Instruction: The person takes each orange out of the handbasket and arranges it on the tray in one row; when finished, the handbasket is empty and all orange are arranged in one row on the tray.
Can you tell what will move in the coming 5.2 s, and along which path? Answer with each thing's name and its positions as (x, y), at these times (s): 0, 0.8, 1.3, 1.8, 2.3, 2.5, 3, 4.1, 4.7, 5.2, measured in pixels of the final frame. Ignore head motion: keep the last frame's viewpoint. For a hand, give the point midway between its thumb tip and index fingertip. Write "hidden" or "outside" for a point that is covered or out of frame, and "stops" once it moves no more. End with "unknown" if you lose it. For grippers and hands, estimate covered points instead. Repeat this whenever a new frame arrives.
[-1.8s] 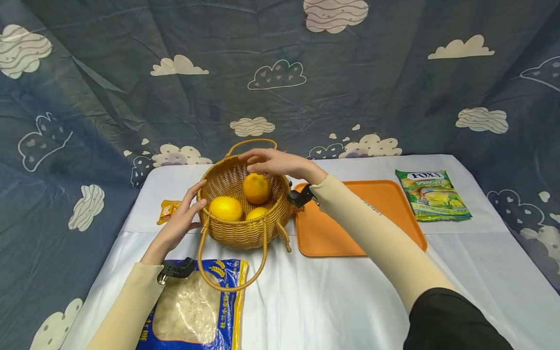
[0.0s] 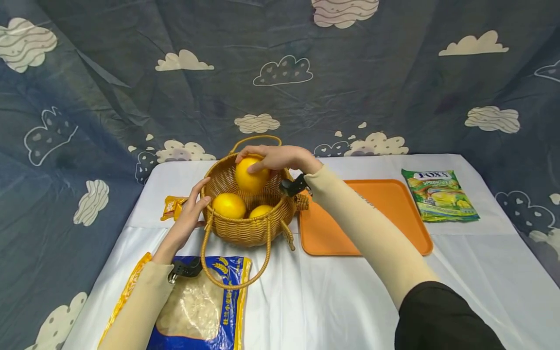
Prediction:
orange: (252, 175) (328, 202) (327, 209) stops
orange: (229, 208) (229, 208) (229, 208) (229, 208) (229, 208) (229, 208) (229, 208) (231, 207) (241, 184) (263, 158)
right hand: (252, 167) (331, 190) (329, 197) (328, 195) (328, 196) (325, 184) (263, 166) (231, 207) (239, 177) (268, 146)

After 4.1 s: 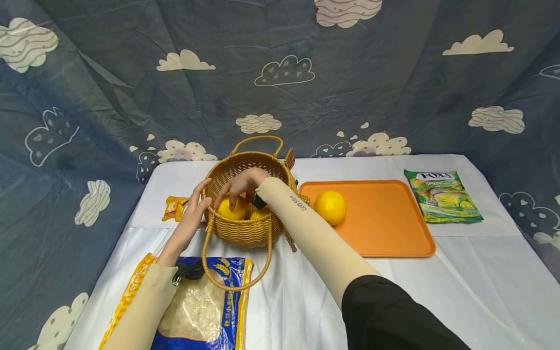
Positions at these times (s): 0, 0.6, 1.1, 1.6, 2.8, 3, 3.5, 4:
orange: (232, 208) (242, 185) (264, 159) (319, 162) (370, 193) (367, 199) (362, 209) (362, 209)
right hand: (232, 207) (240, 178) (270, 147) (324, 153) (373, 183) (371, 190) (364, 196) (363, 195)

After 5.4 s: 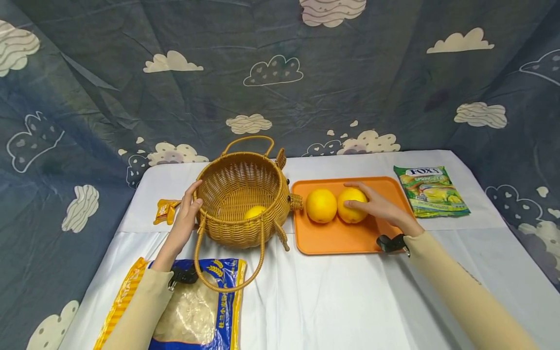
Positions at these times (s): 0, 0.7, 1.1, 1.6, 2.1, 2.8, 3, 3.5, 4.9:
right hand: (352, 193) (351, 190) (349, 190) (351, 187) (352, 189) (348, 191) (348, 189) (320, 160) (249, 213)

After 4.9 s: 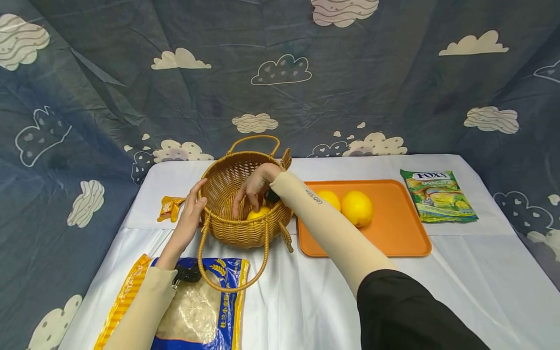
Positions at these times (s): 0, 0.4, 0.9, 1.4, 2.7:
orange: (259, 215) (257, 214) (253, 210) (243, 197) (383, 187)
right hand: (254, 213) (251, 216) (248, 210) (238, 186) (389, 171)

